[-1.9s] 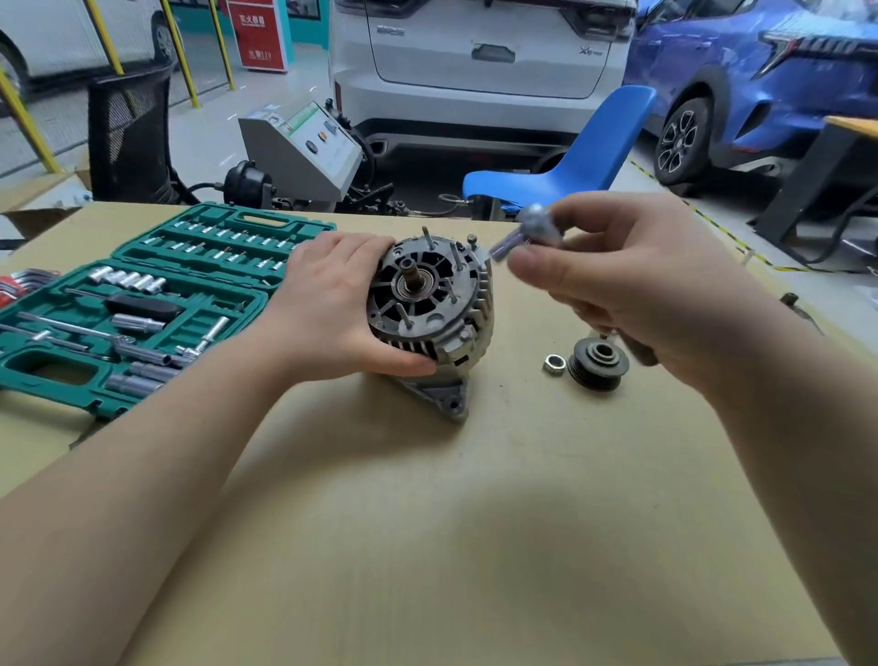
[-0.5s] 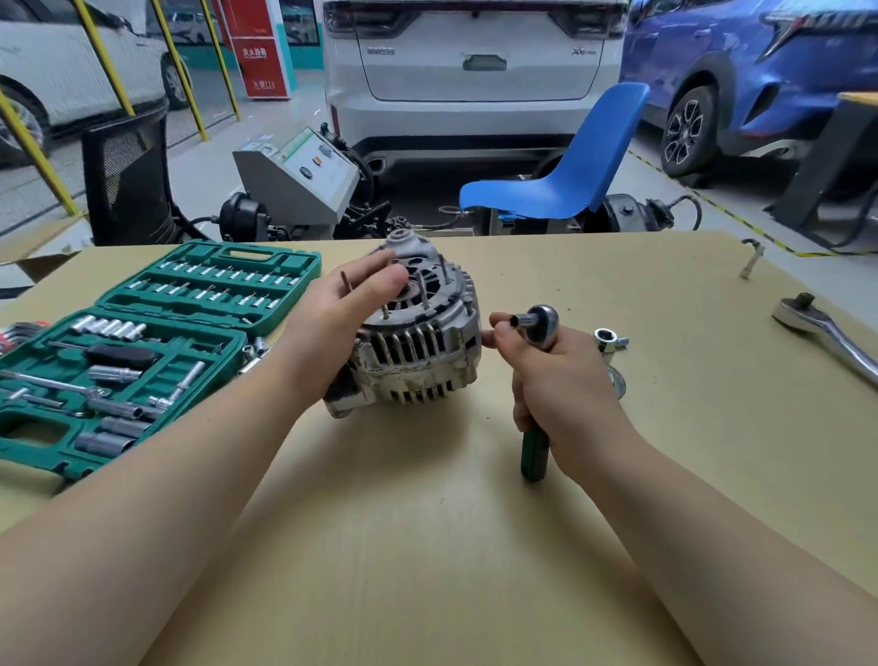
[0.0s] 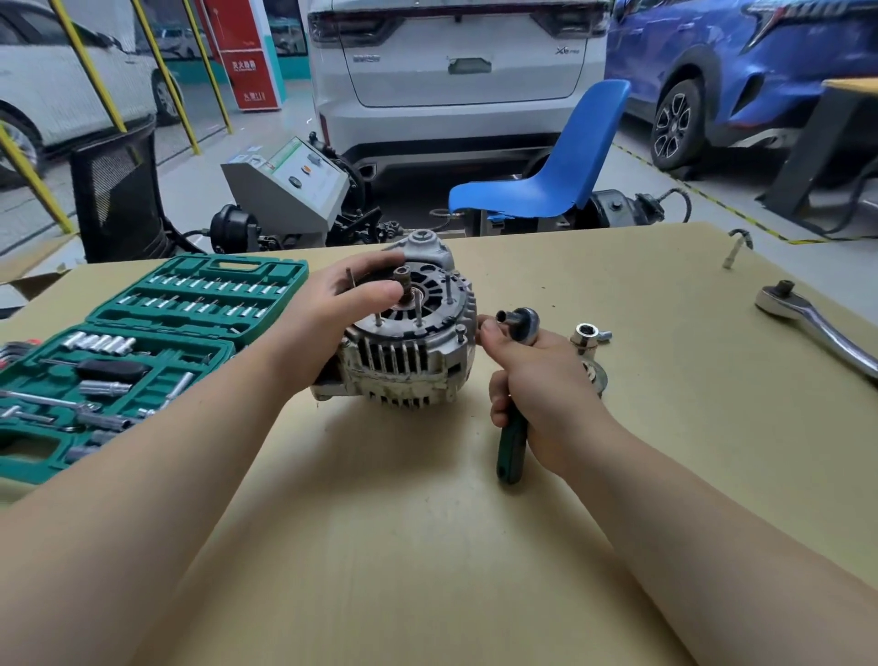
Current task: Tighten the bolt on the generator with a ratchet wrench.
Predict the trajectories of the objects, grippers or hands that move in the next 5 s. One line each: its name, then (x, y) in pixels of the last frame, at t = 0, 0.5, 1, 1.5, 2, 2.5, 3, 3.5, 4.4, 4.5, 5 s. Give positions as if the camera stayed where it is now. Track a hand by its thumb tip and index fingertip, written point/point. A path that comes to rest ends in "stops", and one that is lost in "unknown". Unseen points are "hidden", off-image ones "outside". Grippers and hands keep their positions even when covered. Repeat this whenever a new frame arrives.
silver car alternator: (406, 327) (435, 329) (424, 345) (403, 339) (407, 326) (418, 329) (420, 327) (430, 321) (424, 323) stops
green-handled ratchet wrench: (516, 397) (529, 402) (520, 409) (499, 410) (494, 389) (556, 425) (552, 439) (530, 382) (553, 434) (550, 429) (511, 464)
left hand: (396, 292)/(406, 257) (455, 303)/(420, 236) (389, 299)/(397, 288) (332, 289)/(368, 282) (338, 289)/(364, 271) (409, 360)/(379, 283) (447, 408)/(369, 276) (464, 378)/(444, 340) (460, 392)/(451, 375) (461, 393)/(456, 373) (448, 399)/(449, 384)
right hand: (484, 319)/(473, 336) (511, 318)/(495, 336) (502, 323)/(484, 337) (475, 325)/(460, 343) (473, 308)/(460, 320) (513, 381)/(500, 348) (488, 383)/(499, 364) (496, 389)/(486, 356) (471, 412)/(497, 376) (470, 411)/(490, 377) (445, 423)/(439, 397)

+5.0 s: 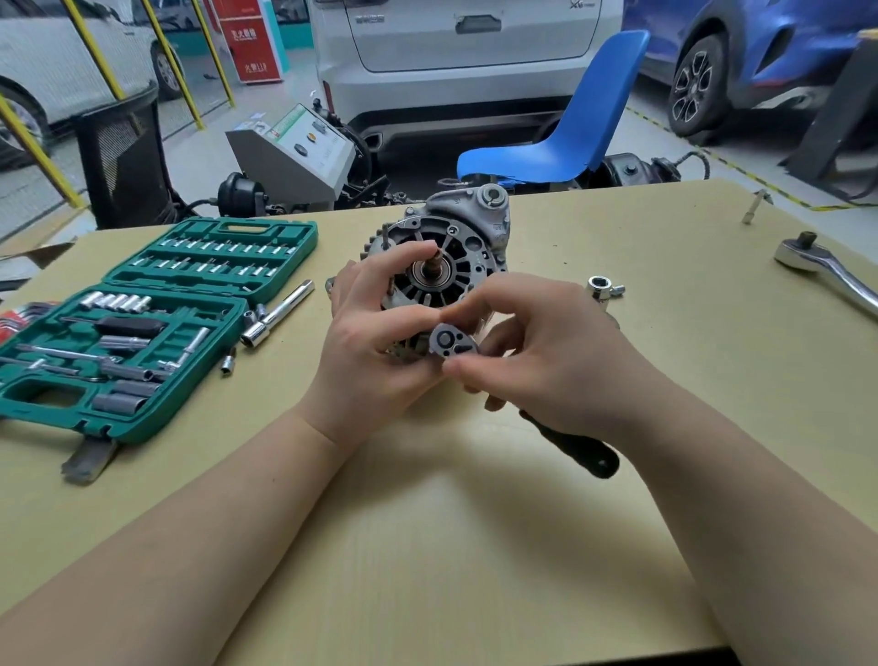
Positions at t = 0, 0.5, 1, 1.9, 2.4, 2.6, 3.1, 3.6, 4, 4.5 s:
silver car alternator: (435, 272) (438, 272) (432, 271) (425, 272) (430, 272) (429, 269) (424, 268) (451, 257) stops
green-handled ratchet wrench: (524, 401) (541, 373) (513, 267) (458, 252) (519, 277) (526, 291) (509, 367) (527, 330) (558, 352) (559, 342)
left hand: (461, 342)/(462, 326) (467, 338)/(465, 329) (466, 340)/(464, 324) (465, 335)/(461, 339) (463, 335)/(461, 332) (469, 339)/(466, 325) (462, 341)/(446, 330) (493, 310)/(469, 314) (496, 318)/(480, 305) (491, 295)/(477, 280)
right hand: (457, 363)/(452, 336) (498, 318)/(475, 321) (557, 263)/(526, 227) (446, 312)/(439, 284) (434, 327)/(463, 302) (476, 339)/(470, 299) (447, 343)/(489, 331) (475, 314)/(514, 304) (491, 294)/(525, 301) (494, 278)/(519, 286)

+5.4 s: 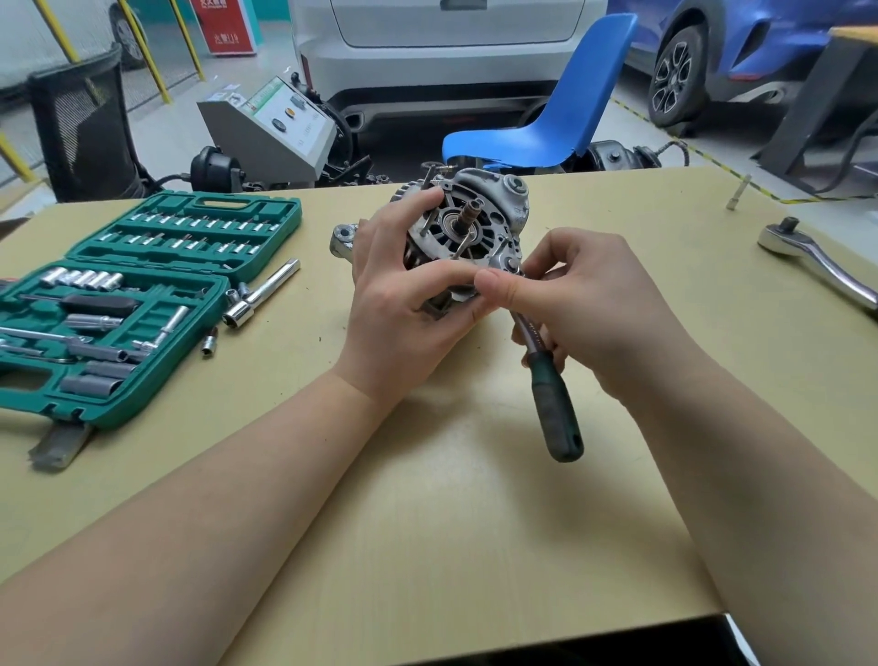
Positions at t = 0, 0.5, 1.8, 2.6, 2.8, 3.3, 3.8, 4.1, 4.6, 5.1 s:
green-handled ratchet wrench: (539, 360) (554, 349) (514, 370) (433, 305) (416, 269) (444, 311) (415, 241) (421, 262) (427, 298) (409, 261)
left hand: (486, 285)/(479, 273) (493, 281)/(479, 278) (480, 287)/(479, 284) (492, 284)/(480, 261) (490, 282)/(481, 269) (492, 287)/(482, 268) (491, 277)/(491, 289) (482, 280)/(485, 291) (488, 282)/(475, 263) (487, 284)/(475, 272)
right hand: (476, 273)/(528, 284) (482, 268)/(527, 284) (514, 309)/(485, 276) (488, 277)/(479, 259) (488, 281)/(495, 263) (492, 279)/(487, 259) (480, 263)/(470, 255) (470, 266)/(482, 261) (479, 280)/(476, 272) (475, 268)/(478, 267)

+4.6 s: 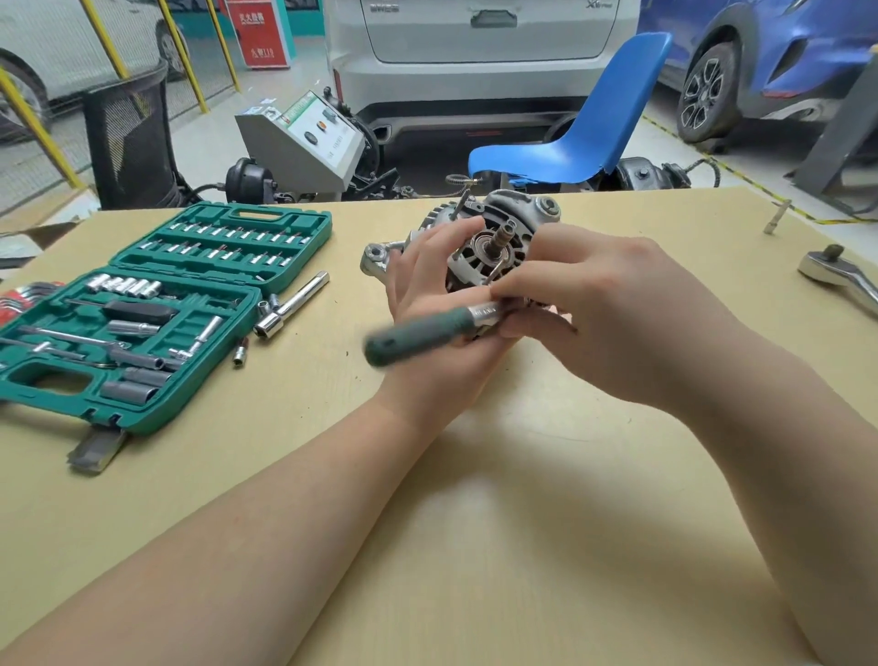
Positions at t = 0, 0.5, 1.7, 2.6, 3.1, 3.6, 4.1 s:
green-handled ratchet wrench: (460, 321) (444, 284) (453, 290) (457, 334) (469, 318) (465, 313) (482, 342)
left hand: (520, 306)/(508, 286) (519, 308)/(508, 296) (522, 311)/(513, 292) (524, 316)/(518, 295) (521, 310)/(510, 287) (525, 310)/(512, 282) (523, 316)/(514, 303)
right hand: (513, 306)/(510, 298) (510, 294)/(512, 292) (513, 298)/(515, 288) (517, 324)/(514, 294) (535, 313)/(514, 287) (536, 315)/(518, 286) (530, 323)/(517, 292)

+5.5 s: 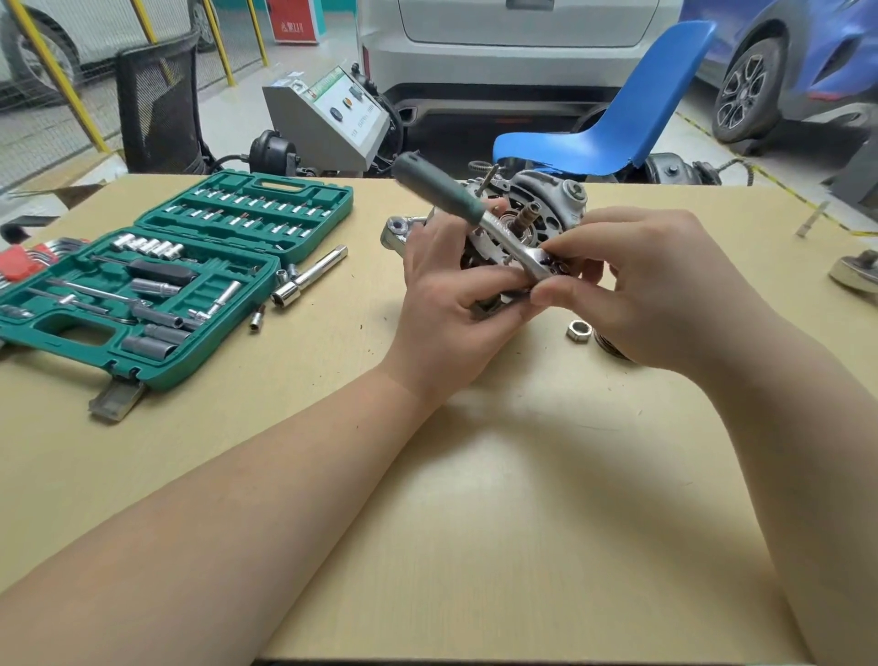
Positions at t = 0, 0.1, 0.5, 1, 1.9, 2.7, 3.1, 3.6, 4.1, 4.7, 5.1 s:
green-handled ratchet wrench: (479, 217) (481, 287) (478, 219) (484, 211) (486, 207) (475, 237) (475, 274) (472, 232) (473, 232) (483, 214) (479, 218)
left hand: (536, 293)/(535, 277) (536, 291)/(527, 257) (541, 292)/(536, 281) (541, 288)/(536, 286) (551, 289)/(543, 287) (548, 291)/(541, 283) (545, 290)/(530, 268) (549, 289)/(537, 283) (548, 290)/(536, 277) (545, 294)/(536, 285) (546, 289)/(545, 283)

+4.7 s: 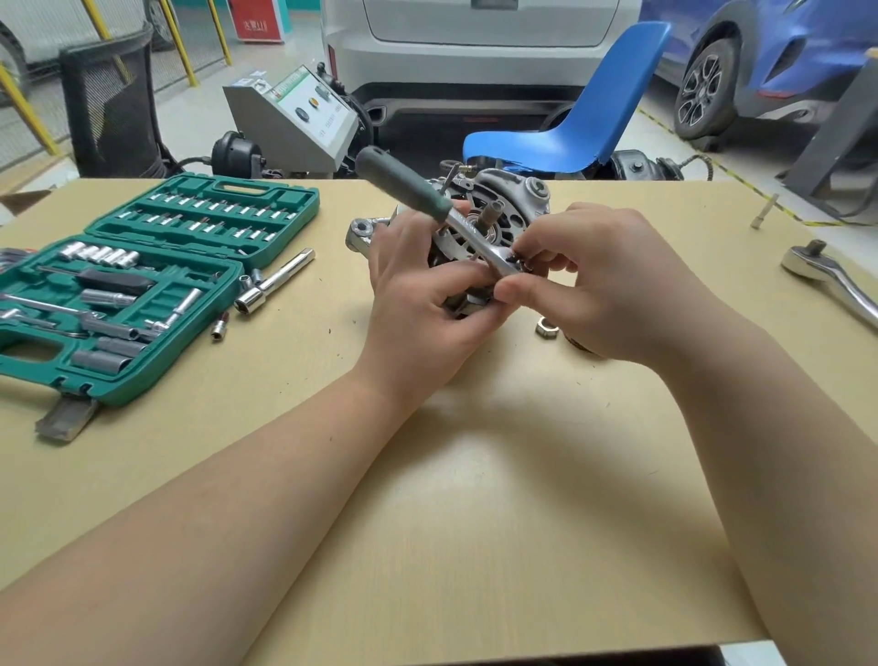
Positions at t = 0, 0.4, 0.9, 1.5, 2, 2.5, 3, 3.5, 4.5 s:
green-handled ratchet wrench: (444, 214) (441, 218) (448, 208) (441, 225) (445, 230) (462, 325) (431, 256) (431, 256) (466, 328)
left hand: (511, 292)/(502, 284) (511, 287)/(510, 281) (511, 289)/(502, 286) (512, 289)/(506, 279) (513, 287)/(505, 273) (506, 295)/(497, 284) (507, 284)/(497, 267) stops
right hand: (502, 282)/(518, 268) (499, 283)/(516, 269) (499, 274)/(516, 265) (505, 288)/(514, 267) (511, 287)/(512, 263) (493, 302)/(486, 270) (498, 283)/(489, 269) (498, 288)/(490, 265) (502, 300)/(496, 278)

